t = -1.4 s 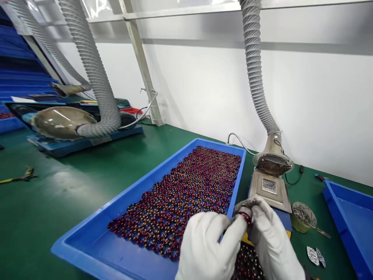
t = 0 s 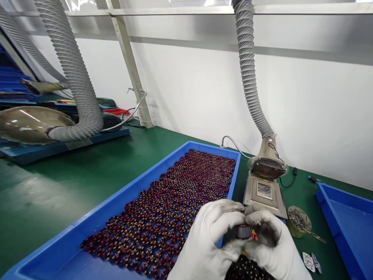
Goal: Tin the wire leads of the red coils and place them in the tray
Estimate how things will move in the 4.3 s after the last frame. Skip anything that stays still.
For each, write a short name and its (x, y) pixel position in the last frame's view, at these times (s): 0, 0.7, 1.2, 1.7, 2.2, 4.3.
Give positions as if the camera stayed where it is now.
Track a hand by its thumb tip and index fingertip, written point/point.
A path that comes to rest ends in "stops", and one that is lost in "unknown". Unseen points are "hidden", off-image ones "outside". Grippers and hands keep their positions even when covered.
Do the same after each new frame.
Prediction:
red wire-wound coil: (244, 232) (240, 228) (240, 225) (237, 226) (241, 222) (238, 234)
left hand: (245, 233)/(247, 222) (232, 231)/(247, 213) (226, 220)/(229, 209) (231, 226)/(236, 211) (231, 239)/(243, 205) (228, 224)/(229, 217)
right hand: (243, 250)/(246, 225) (245, 227)/(239, 212) (242, 228)/(239, 217) (237, 231)/(238, 220) (251, 220)/(238, 211) unknown

